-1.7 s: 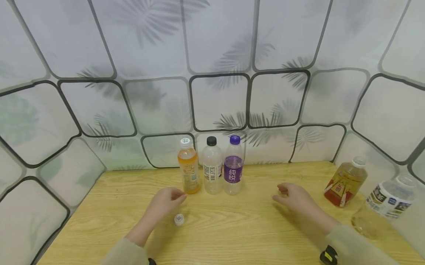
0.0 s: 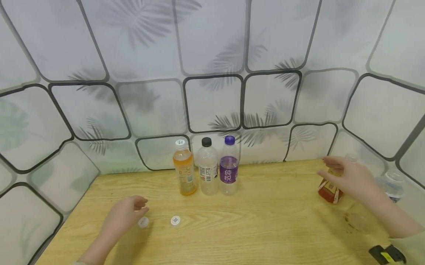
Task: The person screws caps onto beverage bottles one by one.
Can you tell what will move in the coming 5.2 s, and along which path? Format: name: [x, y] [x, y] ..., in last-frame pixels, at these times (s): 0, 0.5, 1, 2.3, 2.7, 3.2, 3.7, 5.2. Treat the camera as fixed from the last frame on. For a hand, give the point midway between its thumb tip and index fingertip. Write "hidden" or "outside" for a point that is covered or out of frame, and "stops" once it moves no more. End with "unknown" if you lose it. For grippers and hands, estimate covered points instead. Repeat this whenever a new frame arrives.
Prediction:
iced tea bottle with yellow and red label: [335, 183] [335, 183] [335, 183] [335, 183] [335, 183] [336, 180] [336, 178] [322, 169]
left hand: [148, 205] [140, 213] [138, 223] [145, 224] [144, 221] [143, 221] [143, 222] [140, 220]
right hand: [319, 164] [342, 149] [353, 147] [349, 158] [347, 163] [341, 166] [337, 173] [322, 165]

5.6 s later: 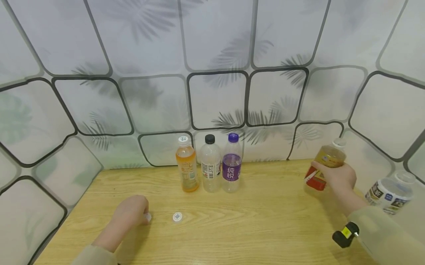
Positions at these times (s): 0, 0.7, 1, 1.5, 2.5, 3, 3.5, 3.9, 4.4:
iced tea bottle with yellow and red label: [325, 166] [309, 164] [301, 165] [289, 167] [264, 175] [252, 181] [243, 189] [238, 196] [235, 198]
right hand: [324, 163] [305, 161] [297, 162] [284, 164] [259, 173] [247, 180] [238, 189] [233, 195] [231, 197]

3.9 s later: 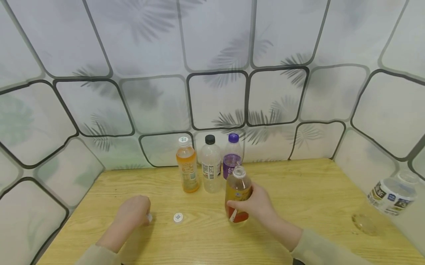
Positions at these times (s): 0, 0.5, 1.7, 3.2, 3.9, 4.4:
white bottle cap: [149, 218] [149, 218] [150, 217] [190, 185] [216, 171] [225, 169]
left hand: [142, 216] [142, 217] [143, 216] [188, 190] [210, 176] [220, 173]

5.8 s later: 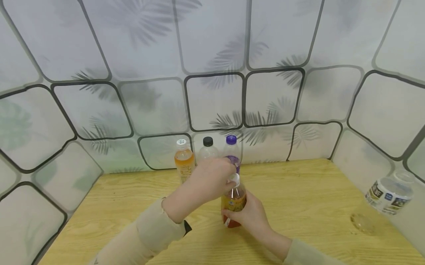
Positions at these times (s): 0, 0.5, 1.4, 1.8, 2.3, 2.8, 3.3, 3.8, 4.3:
left hand: [230, 182] [235, 182] [237, 178] [234, 182] [237, 180] [236, 182] [238, 179] [237, 180] [240, 178]

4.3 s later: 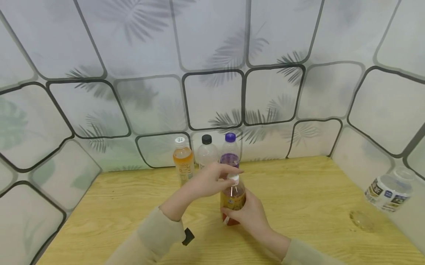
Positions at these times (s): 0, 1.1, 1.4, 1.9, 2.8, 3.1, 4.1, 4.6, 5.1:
left hand: [240, 177] [239, 177] [234, 183] [239, 180] [238, 179] [235, 183] [230, 196] [229, 203] [228, 207]
right hand: [226, 198] [227, 198] [227, 199] [227, 198] [226, 198] [227, 199] [228, 202] [230, 204] [233, 204]

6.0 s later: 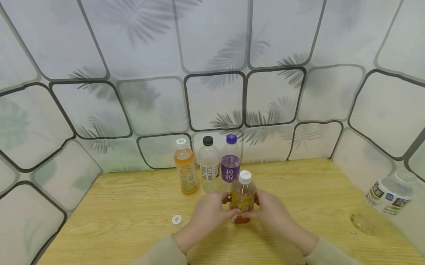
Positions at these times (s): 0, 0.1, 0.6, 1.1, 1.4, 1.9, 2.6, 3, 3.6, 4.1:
iced tea bottle with yellow and red label: [243, 199] [245, 196] [252, 189] [257, 181] [258, 177] [257, 172] [252, 169] stops
white bottle cap: [245, 176] [247, 174] [255, 165] [260, 157] [262, 153] [260, 149] [253, 148] stops
left hand: [236, 204] [238, 202] [244, 192] [249, 188] [250, 185] [253, 185] [251, 187] stops
right hand: [243, 206] [244, 204] [252, 196] [257, 189] [259, 184] [258, 178] [254, 176] stops

